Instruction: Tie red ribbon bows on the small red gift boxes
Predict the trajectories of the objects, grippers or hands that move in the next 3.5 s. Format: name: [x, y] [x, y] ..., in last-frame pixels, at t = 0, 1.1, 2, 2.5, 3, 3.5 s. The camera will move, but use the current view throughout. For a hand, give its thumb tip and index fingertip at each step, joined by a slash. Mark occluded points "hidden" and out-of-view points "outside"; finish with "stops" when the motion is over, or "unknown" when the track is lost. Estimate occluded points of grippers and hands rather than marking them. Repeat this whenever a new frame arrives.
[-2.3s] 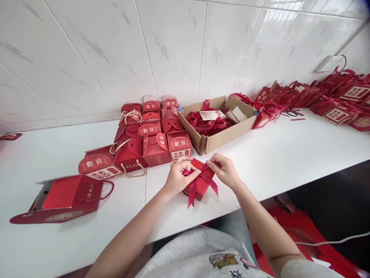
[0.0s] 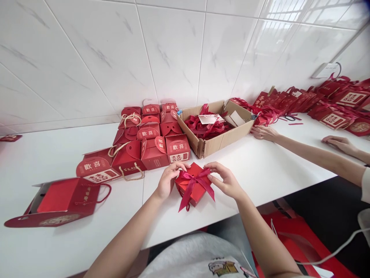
small red gift box with ribbon bow: [194, 185] [259, 152] [291, 133] stops
small red gift box with cord handle: [62, 201] [62, 201] [62, 201] [116, 195] [154, 191] [184, 179]
right hand: [209, 175]/[205, 167] [238, 177]/[265, 171] [243, 178]/[258, 173] stops

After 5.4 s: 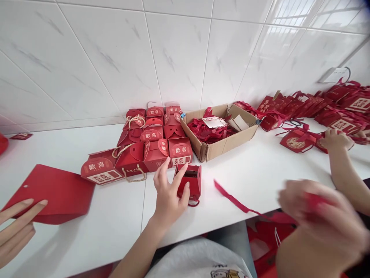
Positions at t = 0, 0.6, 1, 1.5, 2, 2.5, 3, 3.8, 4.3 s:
red satin ribbon: [254, 212] [220, 185] [214, 185] [208, 185] [205, 191] [202, 181] [199, 182] [203, 183] [190, 175]
left hand: [185, 184]/[187, 168] [187, 183]/[191, 175] [187, 182]/[191, 174] [190, 173]/[190, 172] [188, 165]/[189, 166] [173, 168]/[173, 157] [180, 183]/[184, 176] [172, 184]/[169, 183] [161, 161]/[161, 167]
right hand: [270, 176]/[273, 194] [213, 173]/[218, 184] [204, 174]/[210, 184] [200, 176]/[205, 185] [200, 167]/[195, 160] [200, 152]/[198, 159] [185, 167]/[187, 175] [180, 170]/[182, 179] [181, 185]/[179, 162]

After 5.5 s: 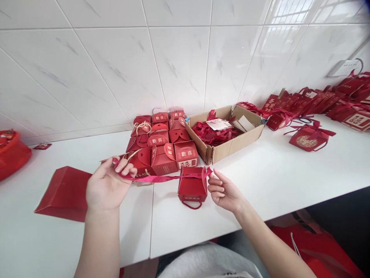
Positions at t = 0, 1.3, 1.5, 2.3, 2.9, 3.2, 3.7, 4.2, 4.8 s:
red satin ribbon: [179, 177] [192, 173] [192, 173] [192, 175] [193, 173] [195, 173] [191, 169] [190, 171] [190, 172]
left hand: [116, 160]/[114, 165] [164, 177]/[162, 183] [165, 174]/[158, 183] [155, 175]/[158, 175] [120, 167]/[114, 158] [134, 147]/[133, 135] [161, 123]/[166, 124] [173, 123]/[169, 122] [170, 125]/[171, 118]
right hand: [213, 170]/[217, 177] [224, 167]/[222, 169] [227, 168]/[227, 173] [224, 172]/[224, 169] [244, 156]/[238, 154] [243, 148]/[236, 145] [216, 135]/[213, 140] [214, 132]/[212, 139] [215, 130]/[210, 136]

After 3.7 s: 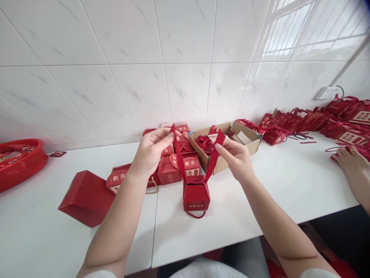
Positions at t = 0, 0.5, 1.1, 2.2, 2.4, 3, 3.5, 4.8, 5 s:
red satin ribbon: [197, 171] [196, 173] [196, 174] [196, 173] [196, 173] [194, 173] [193, 173] [202, 169] [209, 155]
left hand: [176, 135]/[179, 135] [184, 135]/[182, 134] [182, 137]/[182, 132] [179, 131]/[173, 135] [179, 133]/[174, 135] [178, 136]/[173, 136] [179, 137]/[175, 138] [195, 138]/[190, 136] [211, 139]/[207, 138]
right hand: [216, 145]/[214, 149] [215, 143]/[213, 148] [215, 141]/[212, 146] [217, 141]/[213, 145] [217, 141]/[214, 143] [216, 141]/[213, 141] [217, 142]/[214, 143] [219, 139]/[214, 139] [213, 143]/[209, 141]

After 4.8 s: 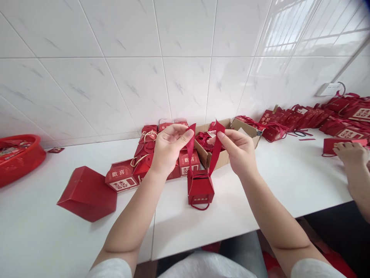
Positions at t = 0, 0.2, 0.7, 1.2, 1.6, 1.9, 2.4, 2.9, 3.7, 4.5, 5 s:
red satin ribbon: [201, 164] [208, 150] [211, 148] [209, 154] [201, 156] [201, 155] [203, 151] [203, 156] [201, 170] [200, 174] [201, 177]
left hand: [194, 132]/[189, 131] [211, 134]/[206, 133] [217, 139]/[208, 135] [204, 147]/[202, 159] [197, 150]/[204, 151] [203, 157]/[207, 151] [201, 152]/[201, 152] [186, 154]/[186, 155] [168, 170]/[166, 171] [164, 181]/[162, 183] [169, 186]/[166, 190]
right hand: [219, 134]/[214, 135] [212, 138]/[209, 136] [215, 133]/[212, 144] [214, 143]/[212, 151] [209, 153]/[209, 160] [209, 152]/[208, 157] [213, 147]/[210, 152] [225, 153]/[220, 159] [237, 163]/[233, 168] [238, 175]/[235, 179] [234, 181]/[233, 189]

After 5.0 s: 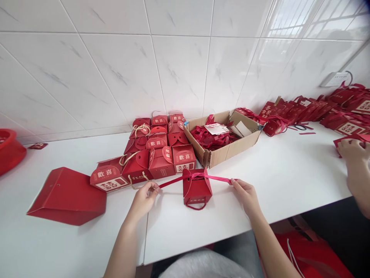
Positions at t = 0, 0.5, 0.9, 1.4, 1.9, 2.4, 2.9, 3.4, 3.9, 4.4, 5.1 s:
red satin ribbon: [196, 176] [196, 178] [195, 181] [195, 181] [196, 181] [196, 182] [197, 182] [197, 183] [199, 184] stops
left hand: [161, 187]/[159, 191] [155, 191]/[156, 192] [145, 195]/[147, 196] [138, 189]/[139, 192] unknown
right hand: [232, 180]/[231, 188] [231, 181]/[232, 189] [239, 180]/[239, 190] [248, 180]/[245, 187] [245, 181]/[243, 185] [211, 177]/[210, 179] [205, 180]/[213, 189] [206, 178]/[214, 187] [214, 185]/[216, 190] [205, 183]/[200, 178] [203, 178]/[201, 181]

